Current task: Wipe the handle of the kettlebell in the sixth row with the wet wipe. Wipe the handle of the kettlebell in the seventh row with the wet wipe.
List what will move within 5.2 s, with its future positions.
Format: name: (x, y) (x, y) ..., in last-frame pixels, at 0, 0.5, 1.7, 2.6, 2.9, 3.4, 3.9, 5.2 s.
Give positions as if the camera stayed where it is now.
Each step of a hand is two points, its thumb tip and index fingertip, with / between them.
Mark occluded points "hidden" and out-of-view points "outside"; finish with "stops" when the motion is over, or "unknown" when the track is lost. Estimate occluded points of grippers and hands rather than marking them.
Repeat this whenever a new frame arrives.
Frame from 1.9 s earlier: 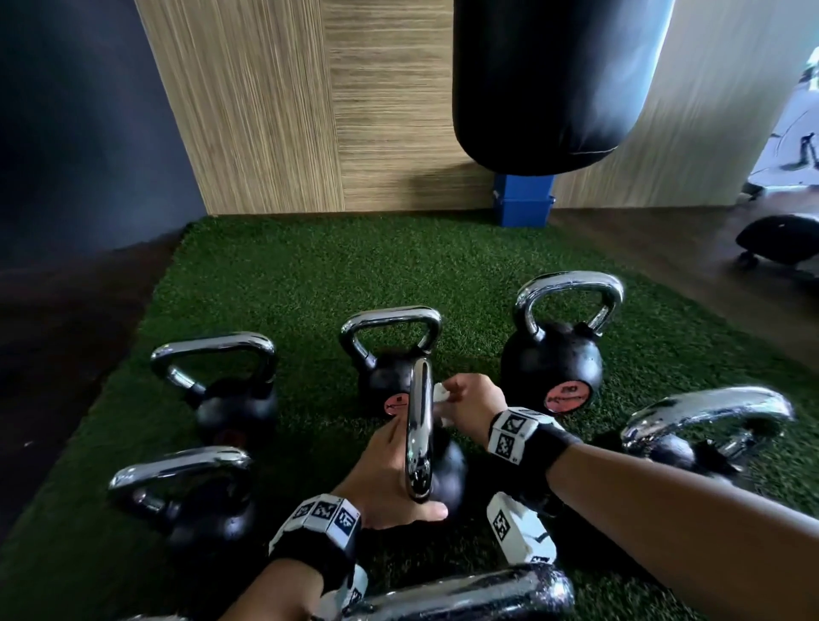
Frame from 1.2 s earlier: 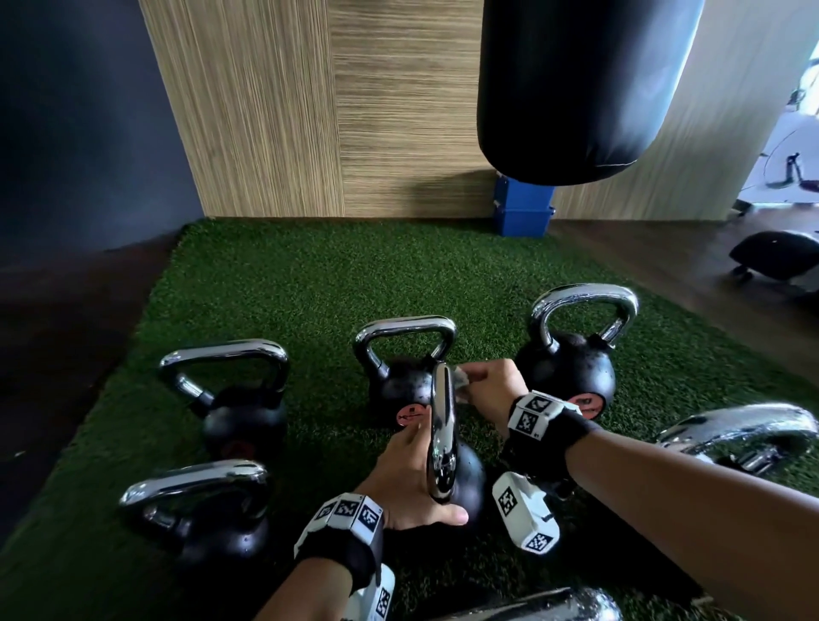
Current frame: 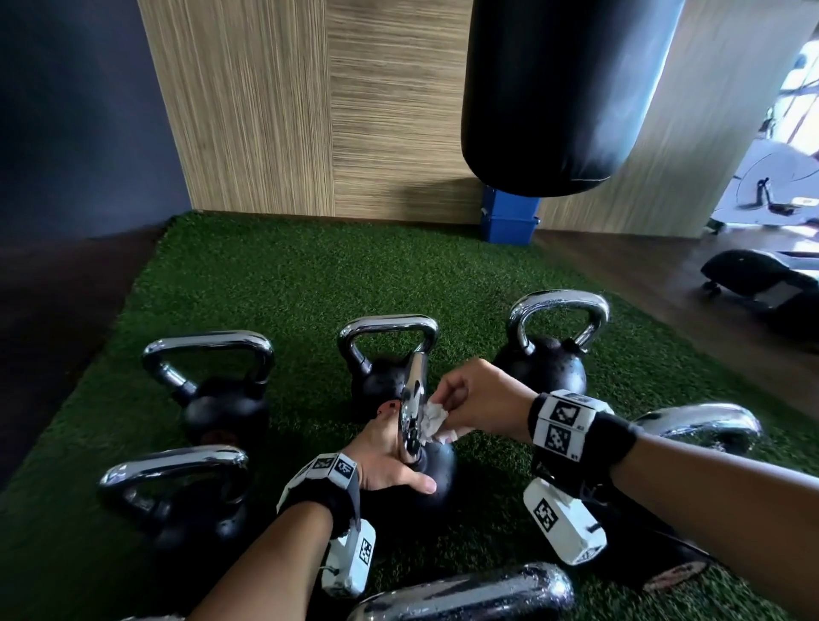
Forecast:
white wet wipe: (434, 419) (429, 456) (435, 414) (438, 389) (438, 387) (439, 383) (454, 408) (536, 547)
black kettlebell with chrome handle: (418, 443) (416, 449) (420, 459) (420, 463) (422, 463) (425, 458) (416, 464) (432, 490)
left hand: (433, 486)/(440, 424) (434, 495)/(437, 429) (430, 519)/(434, 412) (432, 521)/(418, 423) (436, 522)/(413, 418) (446, 483)/(421, 397) (386, 460)/(418, 384) outside/(337, 620)
right hand: (441, 437)/(436, 417) (438, 468)/(418, 459) (424, 429)/(413, 417) (432, 395)/(438, 396) (433, 396)/(434, 403) (439, 387)/(422, 359) (450, 397)/(460, 392) (525, 541)/(499, 533)

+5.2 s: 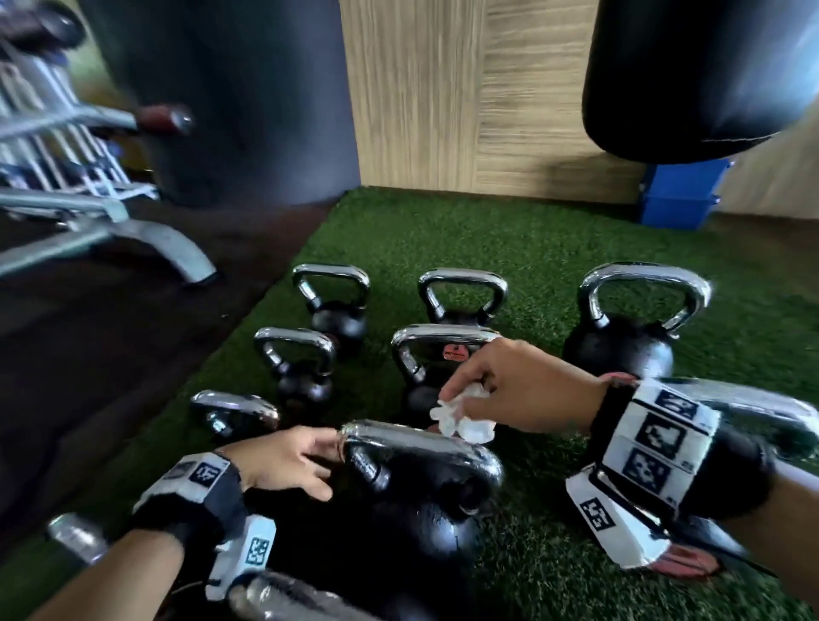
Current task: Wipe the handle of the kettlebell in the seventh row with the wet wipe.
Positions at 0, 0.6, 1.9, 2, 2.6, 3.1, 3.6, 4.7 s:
white wet wipe: (462, 416) (432, 436) (489, 469) (502, 485) (497, 522) (400, 404) (366, 392) (348, 427)
black kettlebell with chrome handle: (420, 506) (418, 497) (421, 492) (425, 491) (420, 490) (378, 537) (378, 537) (412, 498)
left hand: (320, 495)/(353, 449) (387, 537)/(383, 482) (387, 545)/(396, 461) (389, 544)/(395, 463) (363, 537)/(372, 497) (373, 357)/(402, 376) (363, 379)/(383, 361) (343, 422)/(357, 408)
right hand: (452, 407)/(439, 400) (443, 420)/(415, 405) (506, 461)/(488, 454) (518, 472)/(513, 482) (509, 506)/(491, 504) (413, 389)/(388, 372) (440, 415)/(440, 378) (438, 514)/(455, 483)

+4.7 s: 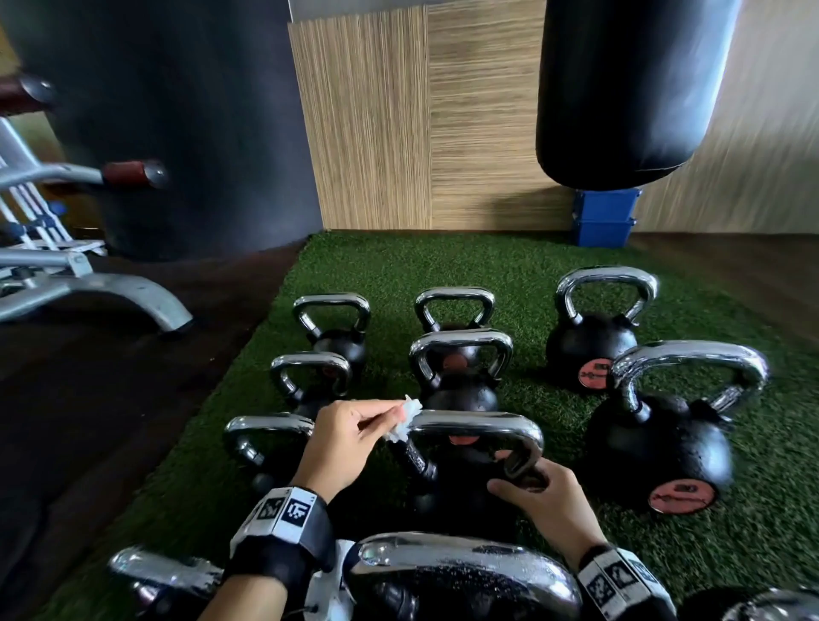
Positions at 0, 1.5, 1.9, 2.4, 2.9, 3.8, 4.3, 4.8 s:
white wet wipe: (404, 419) (449, 423) (448, 392) (451, 406) (464, 462) (445, 440) (457, 379) (494, 413)
left hand: (401, 414)/(408, 401) (447, 409)/(444, 434) (453, 392)/(452, 387) (450, 401)/(451, 393) (458, 469)/(455, 450) (448, 446)/(441, 432) (453, 370)/(448, 375) (454, 540)/(456, 429)
right hand: (489, 490)/(497, 462) (503, 495)/(482, 480) (474, 476)/(475, 438) (470, 477)/(480, 437) (471, 480)/(477, 446) (503, 415)/(496, 393) (451, 389)/(459, 359) (493, 408)/(500, 402)

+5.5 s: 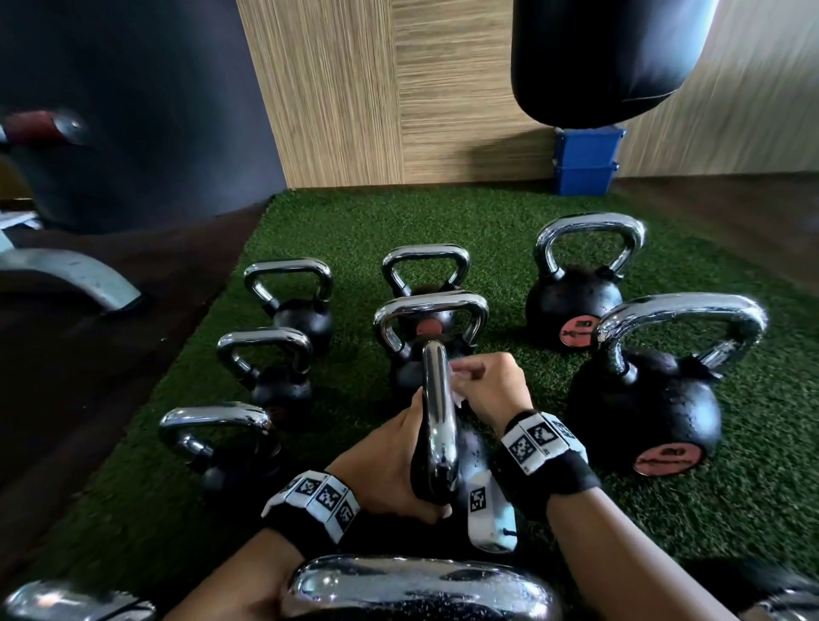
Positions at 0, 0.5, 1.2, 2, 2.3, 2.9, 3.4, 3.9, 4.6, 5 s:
white wet wipe: (456, 388) (443, 345) (464, 411) (457, 479) (413, 468) (417, 429) (425, 387) (451, 364) (471, 425) (459, 444)
left hand: (451, 512)/(440, 391) (444, 504)/(438, 400) (449, 486)/(447, 388) (440, 504)/(448, 405) (439, 512)/(439, 397) (438, 510)/(448, 410) (442, 514)/(443, 405) (443, 511)/(444, 397) (388, 372)/(426, 305) (434, 377)/(439, 367)
right hand: (450, 378)/(448, 366) (454, 360)/(442, 343) (458, 420)/(461, 401) (452, 472)/(435, 458) (445, 470)/(427, 463) (434, 447)/(427, 437) (437, 389)/(441, 385) (438, 369)/(452, 373) (472, 433)/(463, 428) (401, 461)/(438, 434)

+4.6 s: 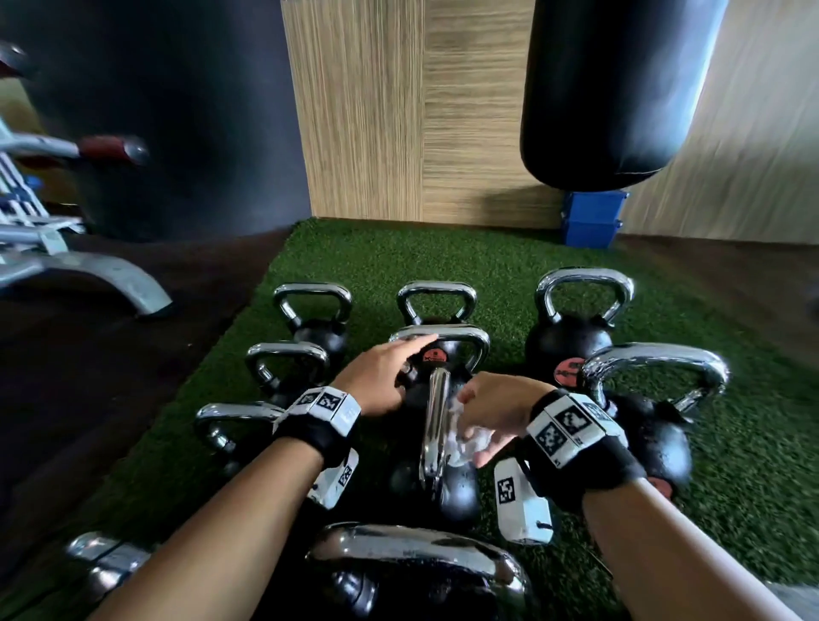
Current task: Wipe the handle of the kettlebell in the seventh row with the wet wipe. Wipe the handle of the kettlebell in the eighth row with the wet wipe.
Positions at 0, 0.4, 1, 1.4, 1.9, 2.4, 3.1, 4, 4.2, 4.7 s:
white wet wipe: (466, 438) (455, 452) (461, 397) (483, 405) (462, 522) (417, 574) (484, 580) outside outside (390, 571)
black kettlebell with chrome handle: (435, 464) (435, 468) (434, 457) (435, 459) (431, 487) stops
black kettlebell with chrome handle: (417, 583) (417, 583) (417, 583) (417, 583) (417, 583) (414, 616) outside outside stops
left hand: (398, 388)/(436, 333) (438, 394)/(443, 387) (401, 405)/(395, 389) (370, 418)/(394, 383) outside/(352, 571) outside/(385, 576) (396, 616)/(381, 572) outside outside/(485, 612) (377, 582)/(375, 522)
right hand: (467, 445)/(459, 440) (405, 461)/(437, 443) (470, 412)/(469, 384) (481, 404)/(471, 390) (451, 550)/(427, 513) (439, 574)/(420, 567) (531, 611)/(516, 612) outside outside outside/(507, 552)

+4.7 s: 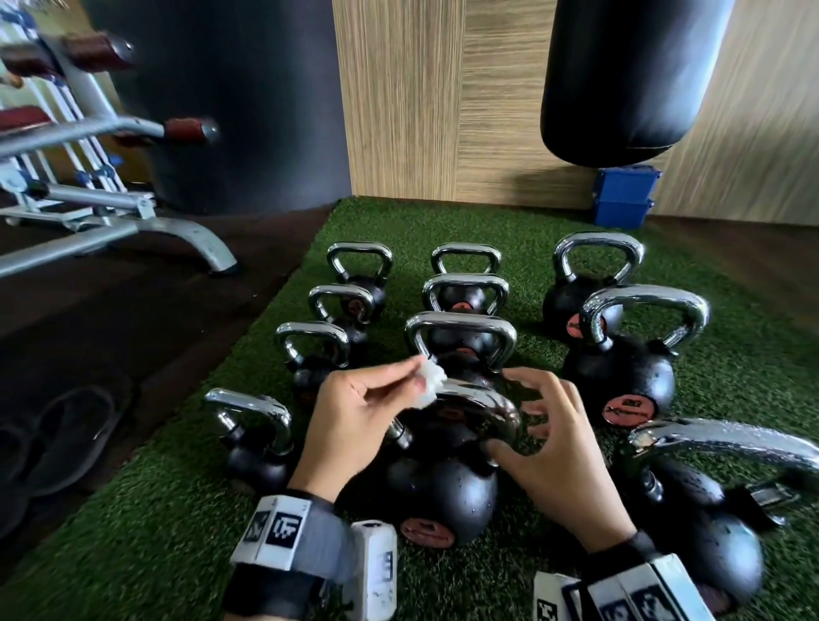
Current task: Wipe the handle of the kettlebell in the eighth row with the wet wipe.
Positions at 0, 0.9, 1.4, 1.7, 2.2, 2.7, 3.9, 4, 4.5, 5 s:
white wet wipe: (429, 382) (373, 387) (377, 433) (418, 394) (429, 396) (426, 367) (427, 492) (427, 494) (417, 432) (436, 394)
left hand: (421, 385)/(420, 355) (357, 391)/(356, 379) (384, 432)/(380, 427) (421, 398)/(411, 392) (425, 399)/(423, 391) (434, 361)/(436, 350) (434, 492)/(433, 479) (434, 496)/(432, 483) (409, 435)/(419, 427) (416, 393)/(415, 362)
right hand: (488, 455)/(504, 380) (461, 459)/(477, 448) (466, 485)/(485, 460) (496, 512)/(481, 498) (446, 440)/(448, 413) (452, 437)/(456, 413) (447, 435)/(454, 417) (447, 435)/(454, 415) (484, 405)/(471, 384) (435, 413)/(434, 380)

